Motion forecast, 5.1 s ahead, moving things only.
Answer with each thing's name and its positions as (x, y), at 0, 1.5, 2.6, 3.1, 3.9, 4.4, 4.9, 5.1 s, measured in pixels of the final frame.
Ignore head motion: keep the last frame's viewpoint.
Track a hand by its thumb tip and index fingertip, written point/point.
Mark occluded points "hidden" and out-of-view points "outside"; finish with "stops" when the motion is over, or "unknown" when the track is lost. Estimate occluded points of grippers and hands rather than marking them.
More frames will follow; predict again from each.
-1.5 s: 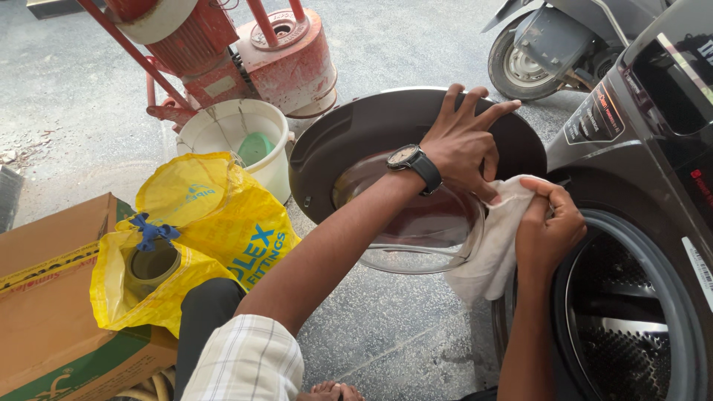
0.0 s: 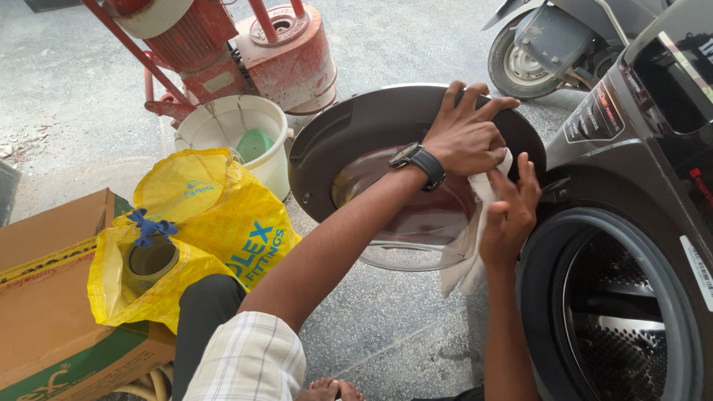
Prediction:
white cleaning cloth: (477, 228) (483, 238) (472, 256) (472, 267) (477, 259) (479, 257) (487, 252) (478, 260)
left hand: (500, 154)/(490, 157) (485, 164)/(505, 97) (489, 166)/(503, 93) stops
right hand: (496, 189)/(491, 168) (509, 214)/(528, 202) (511, 226)/(538, 204) (508, 227)/(527, 210) (519, 217)/(540, 200) (517, 226)/(525, 210) (523, 216)/(538, 200) (512, 225)/(522, 212)

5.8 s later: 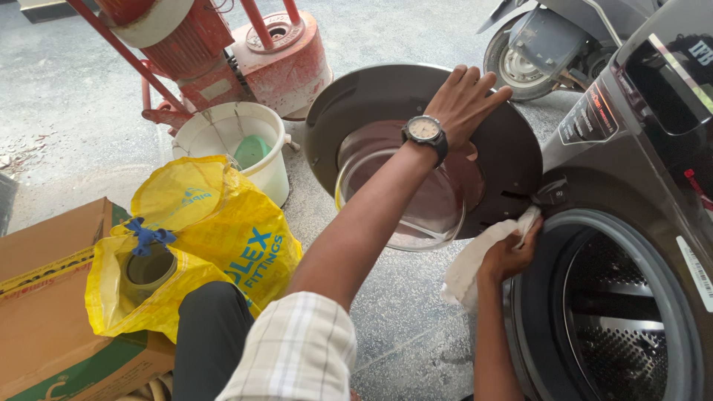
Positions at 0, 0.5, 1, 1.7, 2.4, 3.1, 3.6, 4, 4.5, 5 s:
white cleaning cloth: (474, 261) (470, 261) (468, 248) (462, 260) (469, 263) (461, 261) (458, 266) (454, 259) (461, 254) (470, 246)
round washing machine door with glass bowl: (421, 158) (423, 162) (419, 165) (412, 167) (408, 174) stops
left hand: (465, 152)/(506, 88) (467, 155)/(500, 93) (467, 160)/(498, 98) (472, 158)/(496, 93) (484, 166)/(496, 95) (487, 165)/(493, 95) stops
right hand: (517, 233)/(541, 218) (504, 239)/(523, 222) (509, 229)/(516, 211) (499, 226)/(508, 219) (487, 211)/(492, 211) (476, 216)/(485, 213) (480, 212)/(488, 209) (480, 218)/(488, 217) (483, 206)/(491, 205) (505, 211)/(512, 209)

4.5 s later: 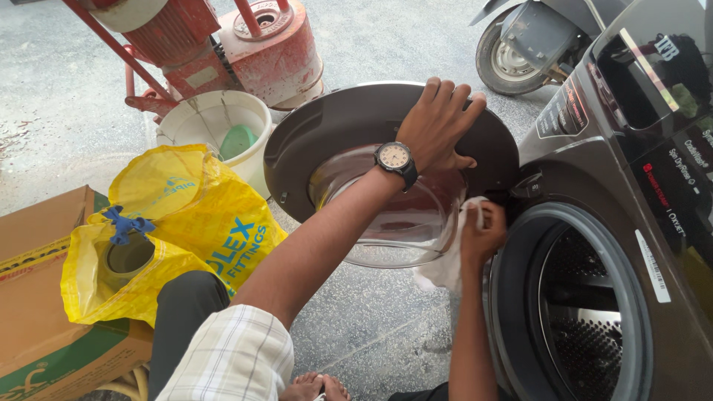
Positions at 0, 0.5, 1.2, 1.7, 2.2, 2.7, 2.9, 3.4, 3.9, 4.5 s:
white cleaning cloth: (448, 254) (457, 247) (452, 255) (452, 253) (444, 265) (448, 284) (446, 281) (470, 237) (443, 259) (450, 263)
right hand: (470, 206)/(478, 206) (492, 212)/(499, 211) (488, 220)/(508, 208) (485, 224)/(503, 208) (478, 227)/(497, 214) (476, 236)/(501, 218) (483, 233)/(486, 223) (489, 232)/(485, 222) (491, 232)/(489, 224) (493, 235)/(491, 229)

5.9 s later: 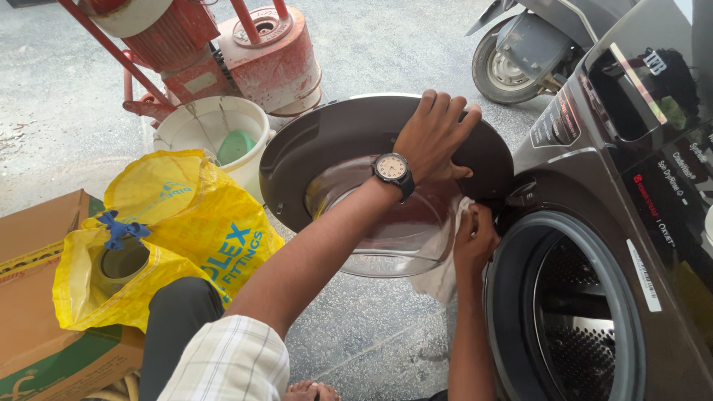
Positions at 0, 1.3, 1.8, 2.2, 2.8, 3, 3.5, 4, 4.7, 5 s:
white cleaning cloth: (446, 258) (444, 252) (436, 267) (442, 265) (446, 257) (436, 268) (455, 234) (443, 261) (442, 257) (467, 231)
left hand: (466, 174)/(469, 109) (463, 174)/(467, 109) (462, 174)/(465, 109) (465, 177)/(467, 113) (465, 176)/(467, 112) (465, 177)/(468, 111) (465, 178)/(466, 114) (463, 180)/(467, 117) (447, 150)/(406, 107) (449, 136)/(406, 115)
right hand: (468, 213)/(470, 208) (463, 208)/(467, 199) (447, 227)/(453, 222) (471, 216)/(480, 213) (474, 217)/(478, 215) (463, 217)/(469, 216) (467, 209)/(473, 198) (465, 221)/(463, 217) (471, 214)/(476, 206) (404, 212)/(414, 179)

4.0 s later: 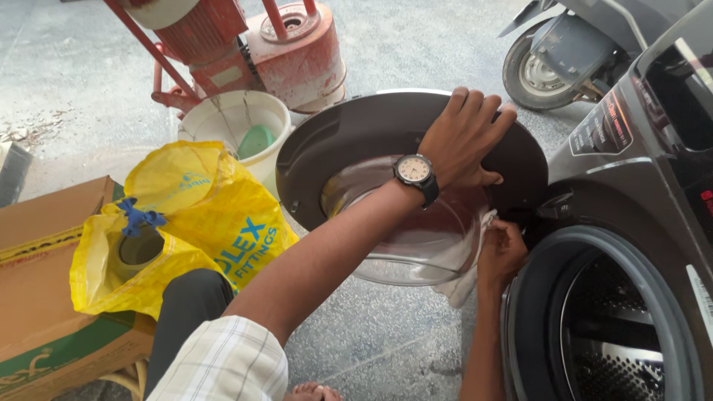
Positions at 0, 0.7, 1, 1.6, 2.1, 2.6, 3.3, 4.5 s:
white cleaning cloth: (468, 267) (467, 263) (498, 237) (461, 271) (505, 235) (497, 235) (492, 241) (452, 220)
round washing machine door with glass bowl: (411, 186) (420, 187) (421, 191) stops
left hand: (496, 180)/(504, 110) (481, 146)/(436, 97) (483, 131)/(435, 106) (477, 129)/(431, 106) (477, 123)/(439, 106) (473, 120)/(434, 108) (472, 120)/(438, 107) (471, 125)/(419, 125)
right hand: (494, 225)/(492, 220) (502, 218)/(507, 209) (428, 213)/(440, 177) (503, 216)/(496, 216) (405, 206)/(425, 175) (432, 214)/(470, 185) (399, 199)/(434, 169) (344, 224)/(345, 216)

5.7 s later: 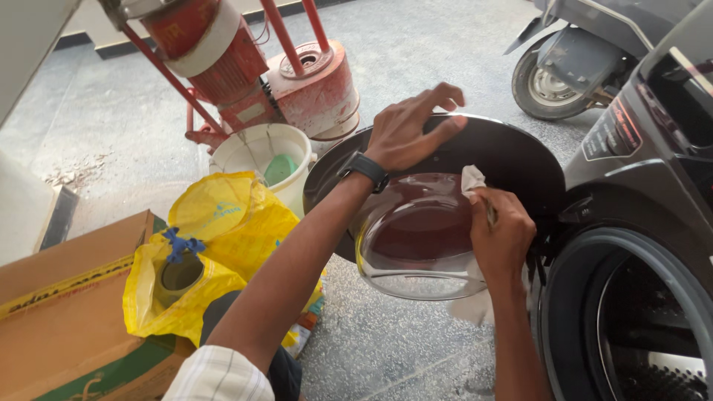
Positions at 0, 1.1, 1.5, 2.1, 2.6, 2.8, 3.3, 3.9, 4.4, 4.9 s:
white cleaning cloth: (474, 262) (417, 219) (351, 201) (312, 221) (352, 268) (335, 226) (346, 211) (347, 220) (352, 212) (331, 219)
left hand: (462, 122)/(458, 106) (438, 108)/(440, 113) (283, 87)/(292, 83) (370, 185)/(376, 170) (375, 203)/(382, 184) (396, 213)/(396, 179) (434, 226)/(422, 174) (414, 222)/(391, 179) (453, 227)/(447, 180) (381, 209)/(371, 179)
right hand: (473, 192)/(477, 185) (475, 137)/(505, 131) (472, 138)/(506, 127) (472, 134)/(506, 127) (470, 132)/(506, 127) (471, 132)/(506, 126) (470, 132)/(505, 125) (470, 131)/(506, 124) stops

